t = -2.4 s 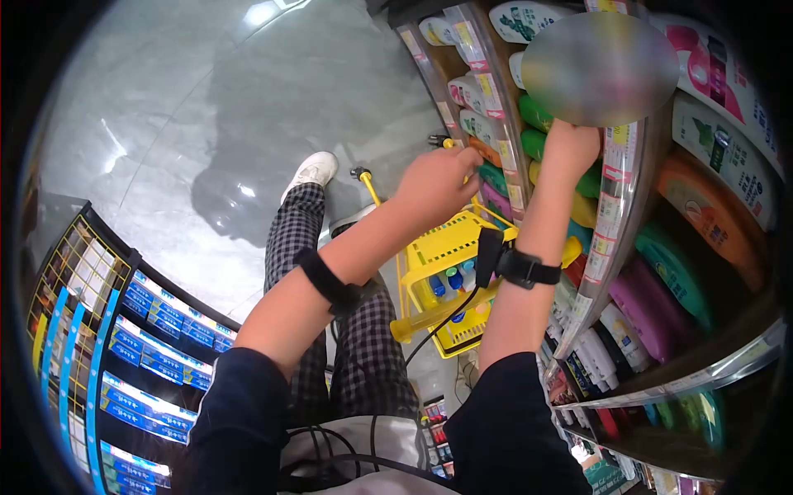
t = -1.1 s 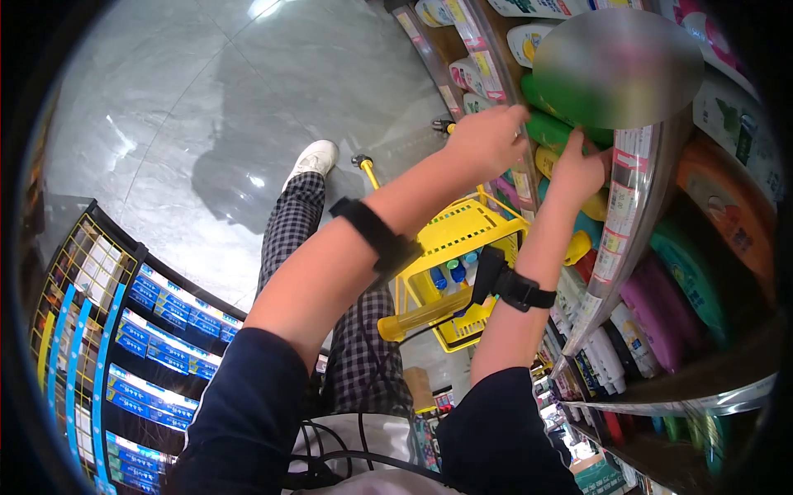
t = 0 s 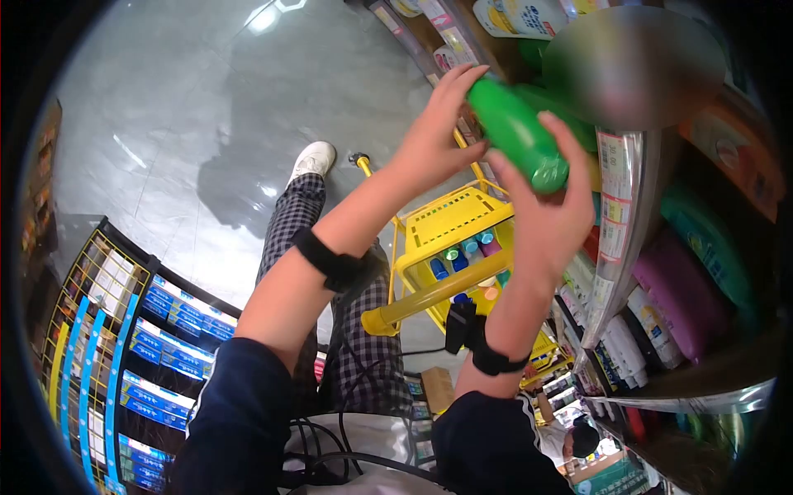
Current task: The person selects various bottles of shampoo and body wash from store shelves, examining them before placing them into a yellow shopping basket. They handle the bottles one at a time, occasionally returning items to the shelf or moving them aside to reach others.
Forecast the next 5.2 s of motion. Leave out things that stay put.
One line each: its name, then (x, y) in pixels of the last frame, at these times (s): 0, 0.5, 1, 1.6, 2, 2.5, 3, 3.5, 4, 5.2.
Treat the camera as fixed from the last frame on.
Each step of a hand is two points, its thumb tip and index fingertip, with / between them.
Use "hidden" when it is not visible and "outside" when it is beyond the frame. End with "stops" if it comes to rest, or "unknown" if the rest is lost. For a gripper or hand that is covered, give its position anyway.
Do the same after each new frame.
green shampoo bottle: (517, 134) (468, 367) (460, 371) (445, 275) (451, 271) (420, 261) stops
yellow shopping basket cart: (461, 257) (461, 257) (461, 257) (461, 257) (461, 257) (473, 268) (469, 273) (468, 265) (458, 255) (426, 232)
left hand: (480, 138)/(483, 70) (455, 354)/(479, 335) (461, 368)/(480, 350) (445, 342)/(451, 327) (470, 356)/(487, 341) (441, 291)/(445, 263) (420, 302)/(421, 280) (405, 289)/(406, 262) (371, 273)/(378, 230) (271, 236)/(266, 170)
right hand: (500, 156)/(544, 119) (503, 433)/(554, 412) (493, 407)/(509, 388) (463, 312)/(479, 301) (456, 303)/(474, 289) (498, 303)/(508, 295) (455, 286)/(482, 262) (448, 270)/(471, 250) (404, 244)/(436, 219) (301, 193)/(342, 167)

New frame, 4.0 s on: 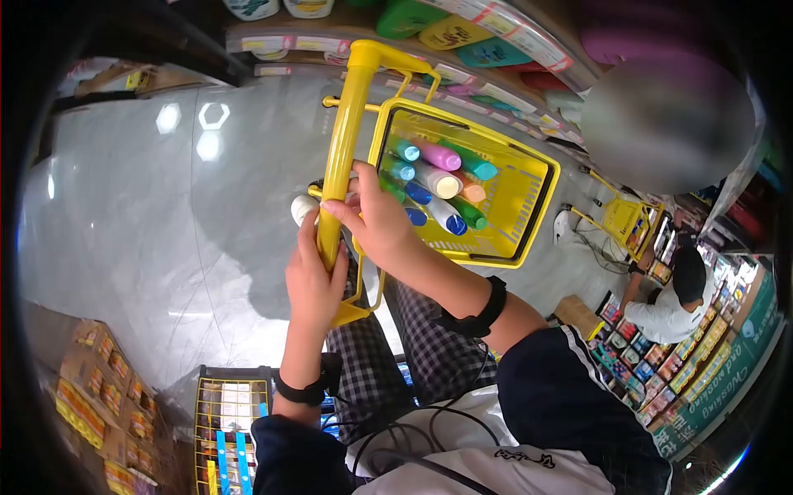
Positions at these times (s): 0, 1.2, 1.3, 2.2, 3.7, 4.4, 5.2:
green shampoo bottle: (409, 19) (409, 19) (409, 19) (409, 19) (488, 211) (466, 212) (469, 213)
yellow shopping basket cart: (461, 183) (412, 186) (408, 186) (418, 190) stops
left hand: (341, 247)/(314, 214) (253, 272)/(216, 235) (253, 274)/(216, 237) (464, 92)/(410, 56) (512, 211)/(498, 214) (472, 223)/(472, 225) (507, 149)/(505, 138)
right hand: (328, 207)/(346, 170) (232, 230)/(246, 197) (232, 231)/(245, 197) (407, 15)/(429, 5) (508, 227)/(509, 210) (468, 218)/(471, 211) (475, 65)/(487, 33)

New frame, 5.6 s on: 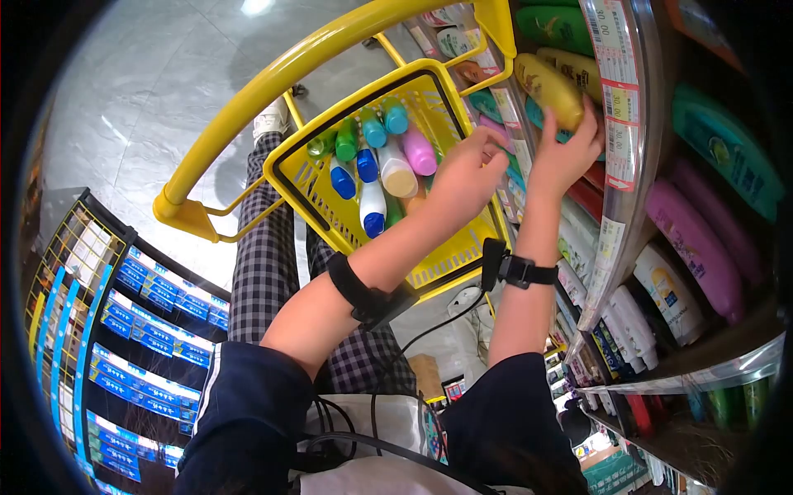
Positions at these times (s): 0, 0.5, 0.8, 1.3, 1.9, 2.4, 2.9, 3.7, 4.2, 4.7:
pale yellow shampoo bottle: (549, 89) (552, 162) (534, 281) (454, 235) (439, 220) stops
teal shampoo bottle: (537, 115) (537, 115) (537, 115) (537, 115) (537, 115) (537, 115) (554, 140) (498, 291) (462, 209) (453, 204)
left hand: (501, 157)/(503, 146) (546, 172)/(516, 127) (539, 284)/(505, 237) (471, 250)/(455, 225) (462, 262)/(446, 225) (471, 267)/(470, 247) (502, 207)/(506, 194) (518, 305)/(502, 310) (450, 251)/(445, 250) (430, 248)/(427, 237)
right hand: (547, 110)/(587, 98) (539, 202)/(585, 192) (533, 321)/(573, 307) (456, 242)/(473, 229) (437, 229)/(450, 212) (565, 157)/(612, 164) (552, 158)/(579, 161) (495, 325)/(526, 312) (462, 230)/(482, 217) (459, 232)/(483, 207)

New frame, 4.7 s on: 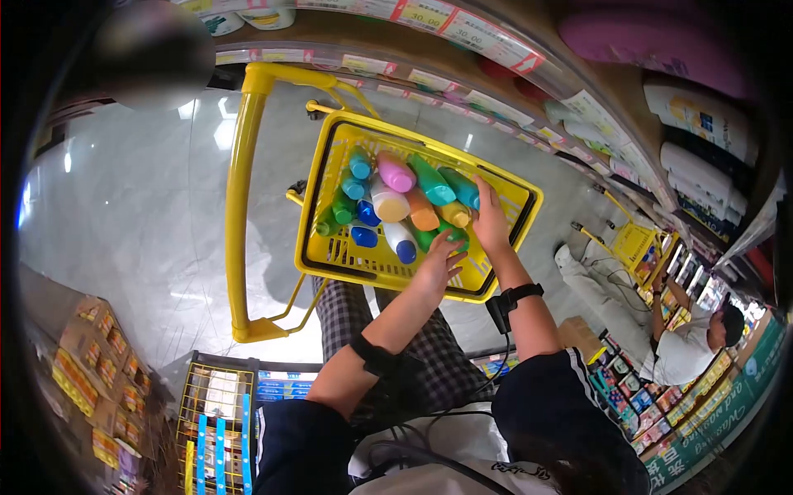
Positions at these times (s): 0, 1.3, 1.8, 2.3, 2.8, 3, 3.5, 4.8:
left hand: (453, 242)/(453, 232) outside/(645, 478) (657, 473)/(664, 455) (683, 400)/(683, 389) (696, 324)/(693, 322) (696, 328)/(694, 330) (693, 324)/(691, 324) (678, 297)/(674, 294)
right hand: (478, 208)/(476, 175) (579, 437)/(584, 429) (609, 413)/(614, 407) (613, 399)/(617, 392) (643, 364)/(645, 358) (656, 353)/(657, 348) (661, 334)/(663, 329) (674, 294)/(674, 288)

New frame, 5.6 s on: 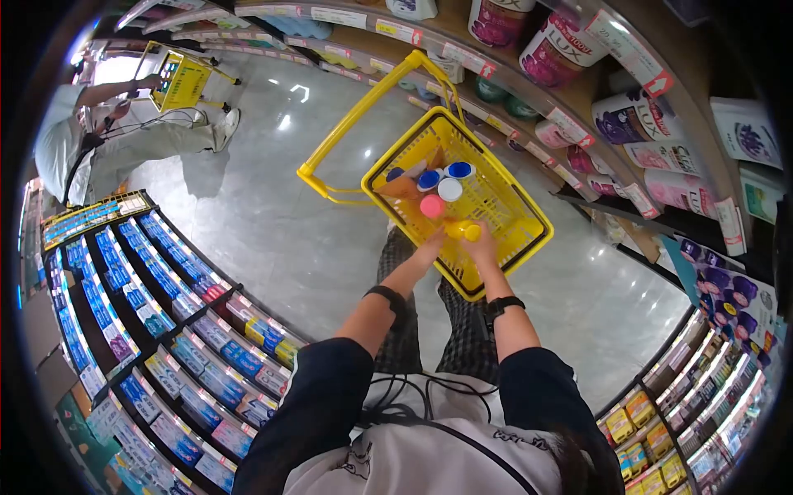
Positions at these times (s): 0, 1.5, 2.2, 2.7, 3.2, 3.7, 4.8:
bright yellow body wash bottle: (462, 230) hidden hidden hidden hidden (89, 162) outside

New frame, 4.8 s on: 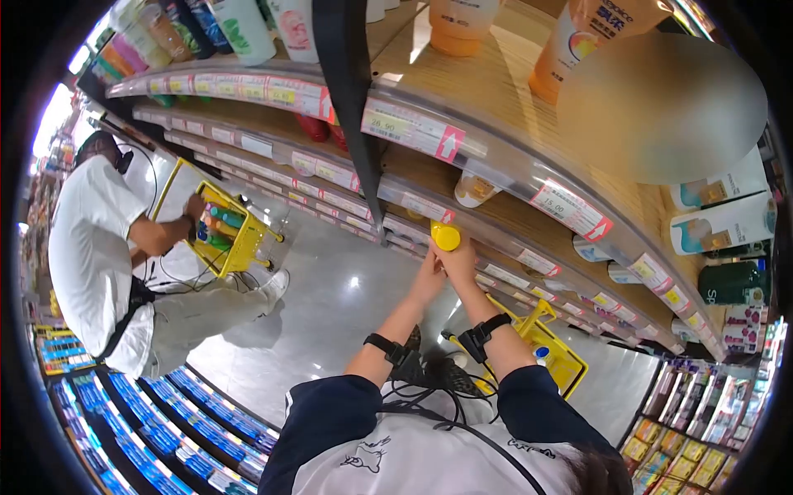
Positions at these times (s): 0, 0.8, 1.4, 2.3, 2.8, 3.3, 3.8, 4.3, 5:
bright yellow body wash bottle: (445, 236) (483, 250) hidden hidden hidden hidden hidden (444, 212) (444, 212)
coral pink body wash bottle: (541, 364) (541, 364) (541, 364) (541, 364) (541, 364) (528, 371) (596, 405) (634, 433) (527, 364)
left hand: (450, 270)/(441, 237) (457, 262)/(457, 225) (451, 244)/(443, 217) (533, 340)/(531, 340) (532, 380)/(528, 378) (539, 374)/(531, 365) (573, 412)/(594, 402) (614, 422)/(644, 413) (500, 368)/(522, 342)
right hand: (431, 241)/(448, 234) (469, 245)/(475, 236) (436, 213)/(440, 217) (536, 359)/(531, 361) (538, 377)/(541, 379) (525, 366)/(529, 362) (593, 416)/(594, 407) (645, 453)/(648, 427) (519, 388)/(536, 358)

